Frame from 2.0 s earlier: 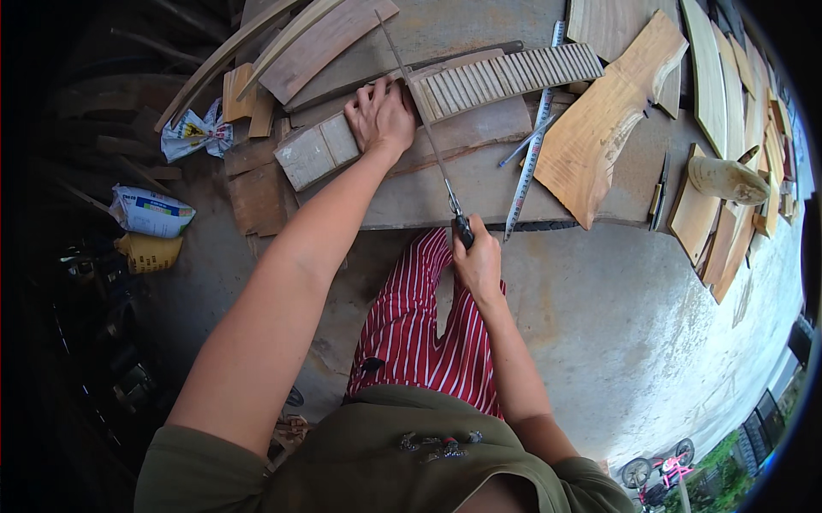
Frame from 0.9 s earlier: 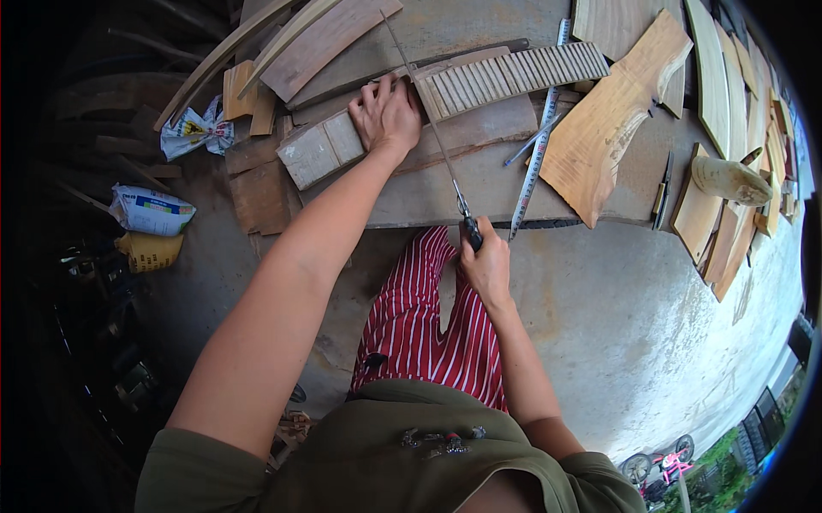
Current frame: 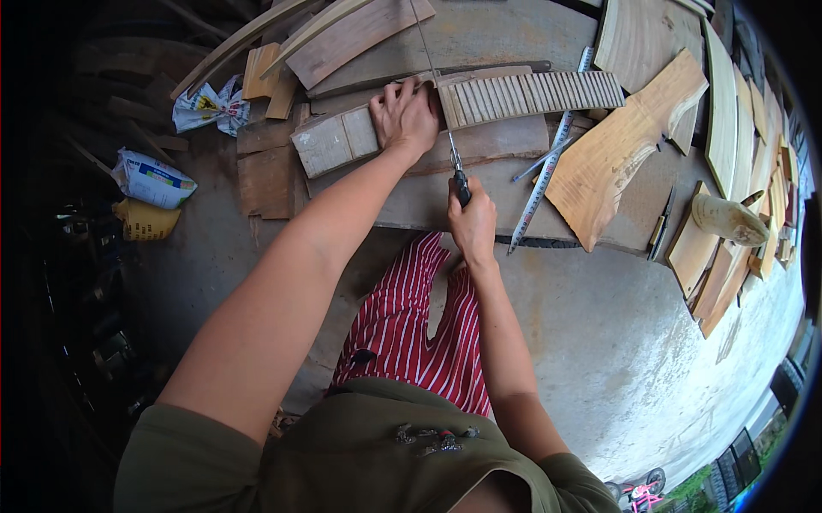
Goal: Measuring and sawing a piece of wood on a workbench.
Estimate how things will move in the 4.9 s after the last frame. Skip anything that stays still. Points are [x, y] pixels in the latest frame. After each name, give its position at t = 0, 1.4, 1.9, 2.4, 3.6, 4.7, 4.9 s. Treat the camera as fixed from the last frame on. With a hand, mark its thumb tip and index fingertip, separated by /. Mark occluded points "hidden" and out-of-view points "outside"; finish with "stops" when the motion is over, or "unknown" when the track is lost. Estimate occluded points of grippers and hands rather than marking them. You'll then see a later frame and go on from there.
hand saw with black handle: [442, 108] [453, 173] [455, 173] [454, 186] [451, 162] [452, 171] [443, 111]
right hand: [456, 193]/[465, 196] [463, 247]/[469, 248] [464, 249]/[471, 250] [463, 262]/[470, 261] [461, 242]/[467, 242] [463, 251]/[471, 253] [456, 196]/[464, 202]

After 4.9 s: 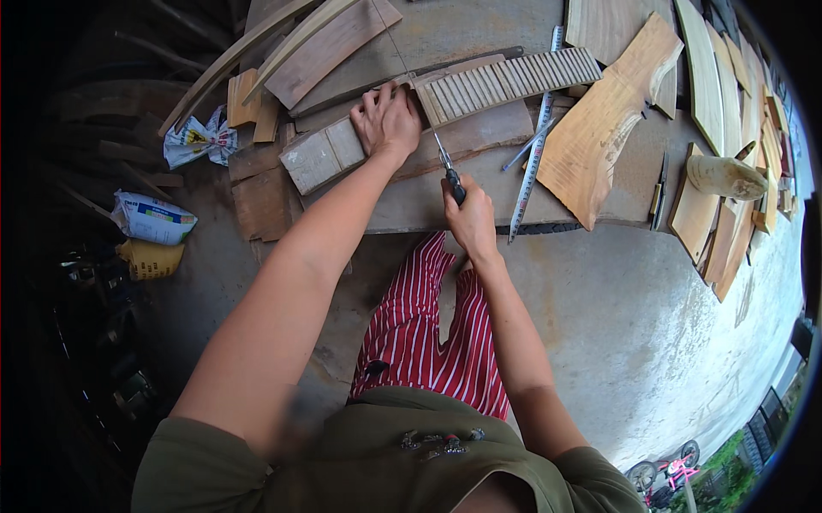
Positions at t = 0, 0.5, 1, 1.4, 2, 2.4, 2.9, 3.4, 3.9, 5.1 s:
hand saw with black handle: [424, 110] [427, 120] [431, 138] [446, 187] [448, 185] [439, 160] [428, 132] [424, 110] [422, 103] [437, 178]
right hand: [449, 193]/[458, 198] [451, 205]/[459, 209] [455, 220]/[464, 223] [467, 268]/[475, 270] [469, 260]/[476, 261] [460, 240]/[467, 240] [454, 215]/[462, 216] [447, 193]/[456, 196] [445, 177]/[455, 184] [457, 260]/[467, 262]

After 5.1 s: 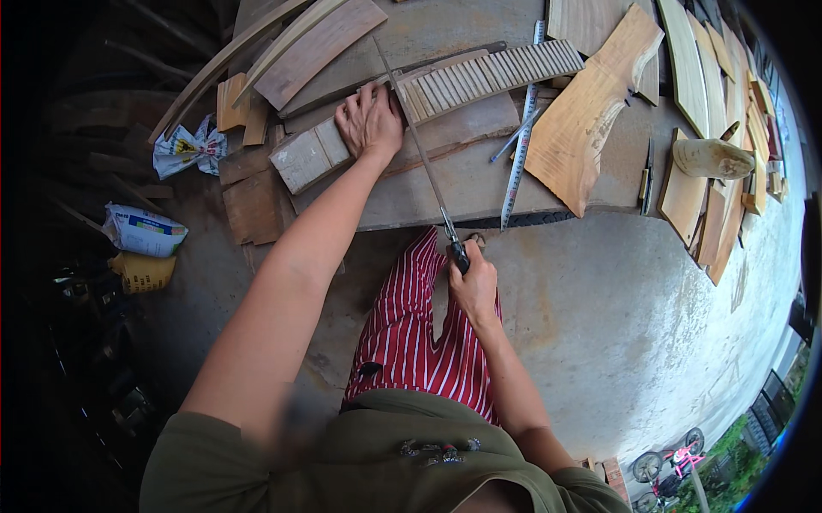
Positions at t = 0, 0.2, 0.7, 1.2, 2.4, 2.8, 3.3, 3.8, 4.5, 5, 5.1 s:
hand saw with black handle: [429, 173] [431, 178] [436, 183] [430, 173] [428, 162] [430, 169] [427, 162] [423, 149] [429, 161] [429, 167] [421, 134]
right hand: [453, 254]/[463, 256] [456, 259]/[465, 261] [461, 264]/[470, 265] [457, 249]/[464, 250] [453, 235]/[458, 238] [450, 241]/[457, 242] [450, 236]/[457, 238] [447, 227]/[453, 228] [451, 236]/[457, 235] [452, 241]/[456, 240] [445, 212]/[450, 211]

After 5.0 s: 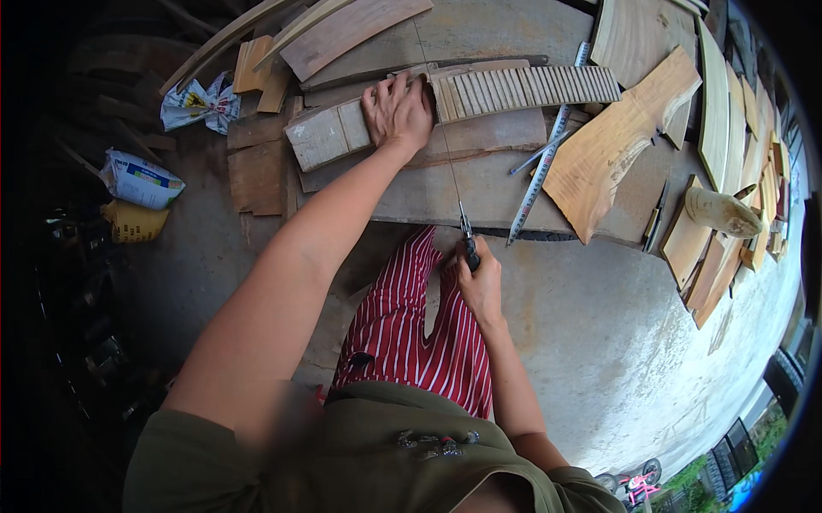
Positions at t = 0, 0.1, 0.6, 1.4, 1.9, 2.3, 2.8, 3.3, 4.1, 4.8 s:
hand saw with black handle: [452, 167] [451, 132] [451, 152] [445, 134] [446, 126] [450, 124] [449, 123] [451, 143] [448, 155] [453, 170]
right hand: [461, 245]/[466, 244] [459, 215]/[465, 214] [459, 232]/[464, 231] [456, 220]/[464, 223] [456, 211]/[462, 214] [457, 211]/[464, 215] [457, 207]/[465, 211] [459, 227]/[466, 227] [457, 240]/[463, 241] [463, 251]/[469, 252]

